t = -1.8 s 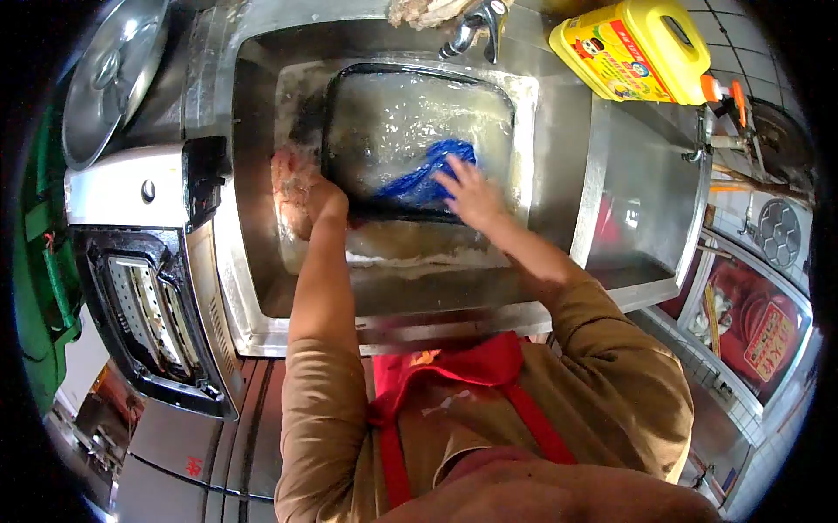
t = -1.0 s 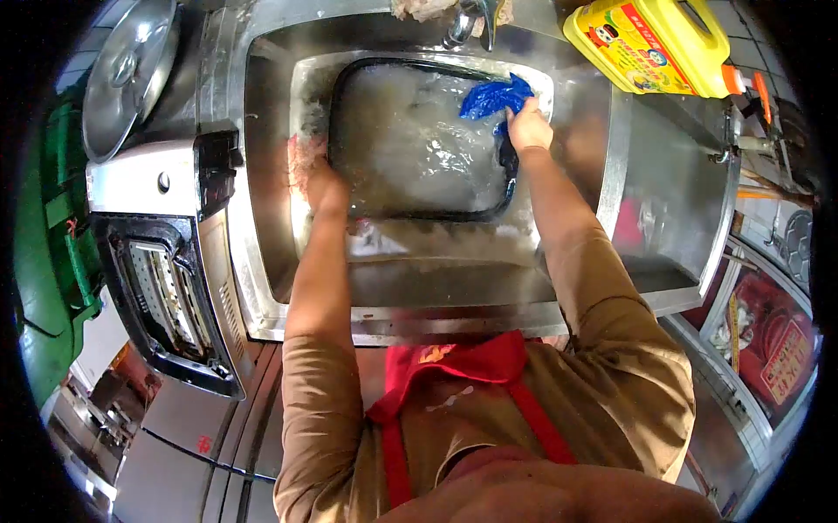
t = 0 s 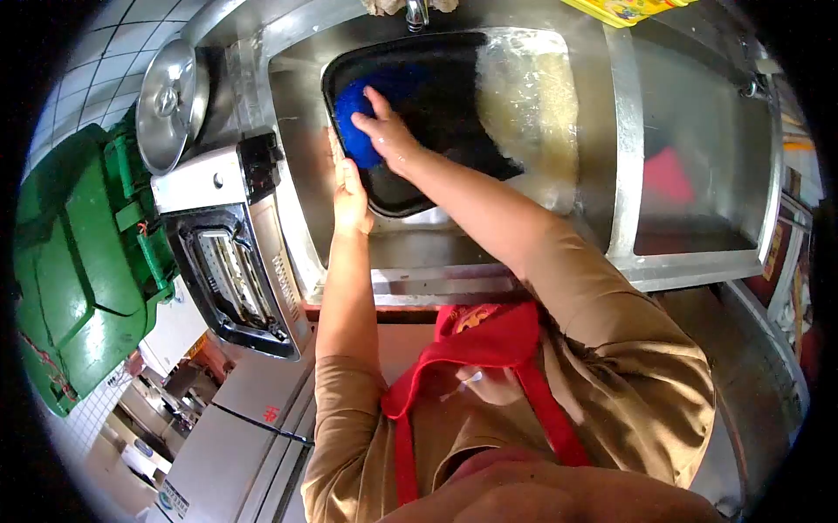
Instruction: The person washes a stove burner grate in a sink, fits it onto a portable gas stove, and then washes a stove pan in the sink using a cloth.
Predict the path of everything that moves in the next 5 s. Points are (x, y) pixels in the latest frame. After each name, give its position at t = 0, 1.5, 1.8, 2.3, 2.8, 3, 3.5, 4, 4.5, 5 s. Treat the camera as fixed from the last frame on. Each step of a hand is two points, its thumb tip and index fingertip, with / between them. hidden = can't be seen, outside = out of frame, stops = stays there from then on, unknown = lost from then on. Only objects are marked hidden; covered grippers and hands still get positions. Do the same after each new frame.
black rectangular stove pan: (427, 122) (437, 125) (435, 127) (436, 124) (430, 129) (437, 128) (427, 129) (419, 133) (418, 145) (424, 149)
blue cleaning cloth: (359, 120) (378, 95) (371, 84) (494, 45) (467, 77) (422, 101) (471, 128) (490, 69) (505, 134) (383, 201)
left hand: (346, 159)/(342, 143) (380, 185)/(347, 156) (379, 185)/(354, 156) (379, 179)/(355, 150) (373, 180)/(351, 152) (368, 172)/(345, 144) (366, 172)/(344, 143) (365, 185)/(340, 160) (364, 184)/(337, 163) (346, 175)/(331, 155)
right hand: (354, 119)/(368, 93) (359, 133)/(355, 110) (373, 113)/(368, 94) (484, 68)/(490, 48) (412, 92)/(421, 79) (375, 145)/(378, 127) (493, 153)/(488, 127) (493, 100)/(513, 82) (491, 180)/(491, 171) (367, 209)/(367, 183)

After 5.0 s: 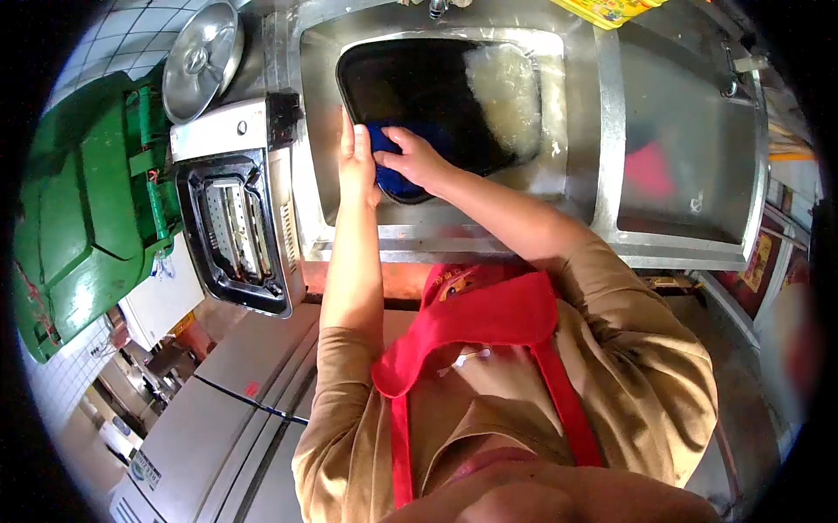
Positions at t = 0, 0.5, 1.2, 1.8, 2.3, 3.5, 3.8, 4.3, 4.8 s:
black rectangular stove pan: (432, 115) (434, 120) (430, 120) (404, 125) (421, 110) (377, 137) (393, 134) (417, 112) (407, 127)
blue cleaning cloth: (392, 157) (422, 163) (420, 138) (432, 144) (435, 139) (488, 92) (505, 95) (371, 116) (469, 67)
left hand: (362, 129)/(350, 114) (370, 132)/(358, 115) (365, 157)/(346, 118) (369, 156)/(329, 122) (387, 130)/(348, 98) (308, 153)/(319, 148) (321, 156)/(335, 151) (340, 148)/(353, 140) (337, 151)/(349, 145)
right hand: (377, 162)/(379, 141) (446, 194)/(423, 197) (430, 141)/(418, 129) (426, 200)/(416, 162) (449, 188)/(427, 165) (502, 129)/(487, 109) (485, 109)/(485, 97) (372, 182)/(362, 155) (468, 95)/(470, 86)

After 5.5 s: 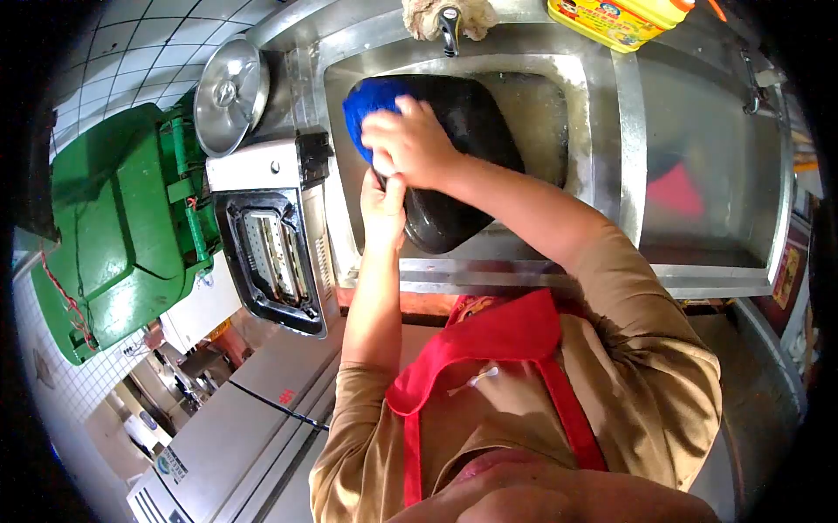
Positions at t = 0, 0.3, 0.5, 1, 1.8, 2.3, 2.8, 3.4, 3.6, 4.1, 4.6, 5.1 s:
black rectangular stove pan: (443, 157) (434, 149) (434, 147) (431, 160) (451, 156) (408, 218) (492, 315) (782, 370) (768, 237) (687, 161) (654, 131) (654, 131)
black rectangular stove pan: (526, 128) (526, 128) (526, 128) (526, 128) (526, 128) (526, 128) hidden hidden hidden hidden (476, 135) (481, 131)
blue cleaning cloth: (372, 110) (404, 80) (461, 71) (532, 134) (505, 173) (538, 146) (538, 146) (538, 146) (538, 146) (538, 146) (529, 129) (538, 140)
left hand: (391, 171)/(391, 157) (411, 174)/(397, 162) (400, 178)/(392, 170) (358, 163)/(373, 158) (373, 154)/(392, 136) (314, 214)/(326, 193) (335, 259)/(364, 236) (542, 205)/(544, 192) (462, 182)/(465, 179) (434, 188)/(432, 185) (420, 172)/(410, 164) (433, 177)/(422, 171)
right hand: (380, 150)/(376, 144) (408, 84)/(404, 73) (469, 83)/(471, 75) (535, 135)/(536, 139) (499, 205)/(509, 187) (542, 151)/(523, 163) (627, 222)/(601, 209) (767, 408)/(799, 358) (756, 290)/(777, 272) (650, 192)/(659, 179) (506, 168)/(507, 150) (503, 163)/(496, 149)

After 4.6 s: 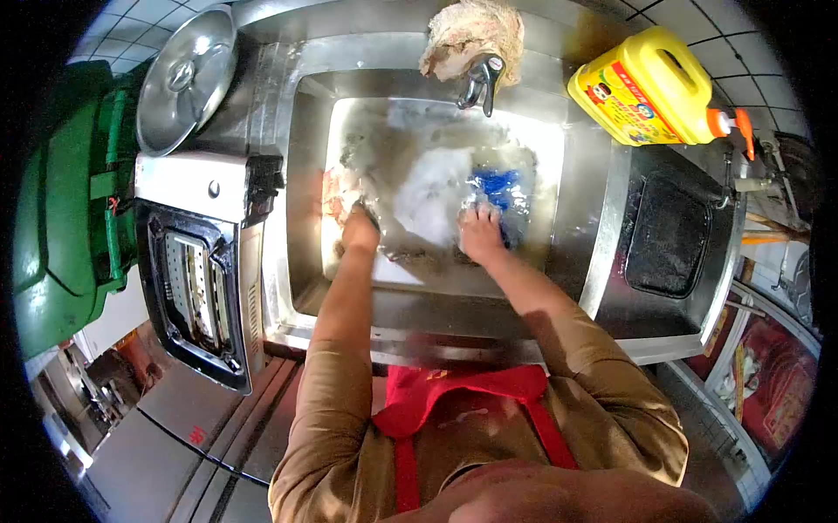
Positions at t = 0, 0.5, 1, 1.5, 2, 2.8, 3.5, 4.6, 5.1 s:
black rectangular stove pan: (439, 190) (445, 187) (448, 191) (439, 201) (442, 209) (457, 210) (458, 196) (463, 198) (464, 199)
blue cleaning cloth: (495, 194) (500, 205) (473, 183) (377, 204) (431, 143) (519, 197) (458, 249) (448, 190) (428, 217)
left hand: (368, 218)/(359, 208) (382, 226)/(370, 217) (386, 234)/(377, 227) (380, 255)/(375, 237) (377, 254)/(372, 237) (374, 206)/(361, 202) (377, 223)/(369, 194) (398, 257)/(389, 217) (390, 264)/(389, 217)
right hand: (464, 231)/(467, 211) (460, 223)/(455, 207) (440, 197)/(444, 194) (378, 241)/(359, 227) (426, 134)/(422, 118) (544, 219)/(546, 214) (448, 255)/(449, 241) (397, 204)/(400, 187) (388, 253)/(381, 235)

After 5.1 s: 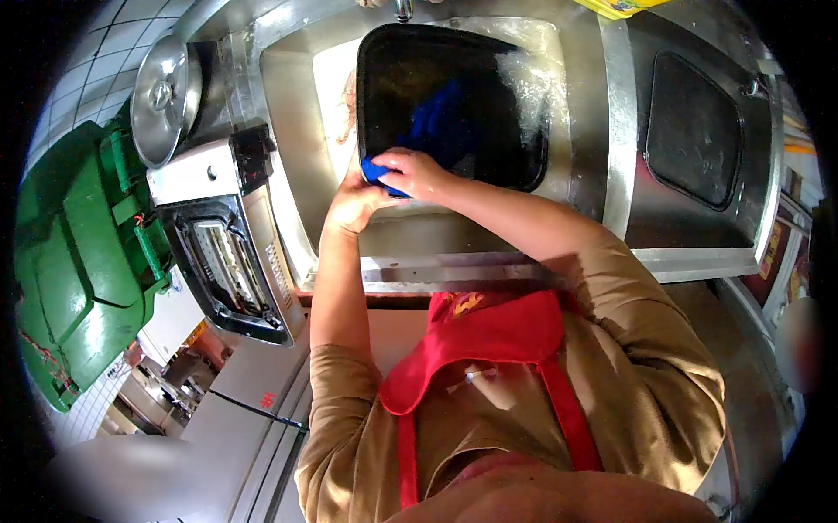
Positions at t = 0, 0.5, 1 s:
black rectangular stove pan: (452, 111) (466, 119) (471, 103)
blue cleaning cloth: (416, 137) (492, 148) (506, 114)
left hand: (386, 192)/(378, 147) (383, 175)/(376, 145) (386, 161)/(382, 150)
right hand: (383, 182)/(373, 166) (502, 201)/(479, 198) (524, 141)/(518, 121)

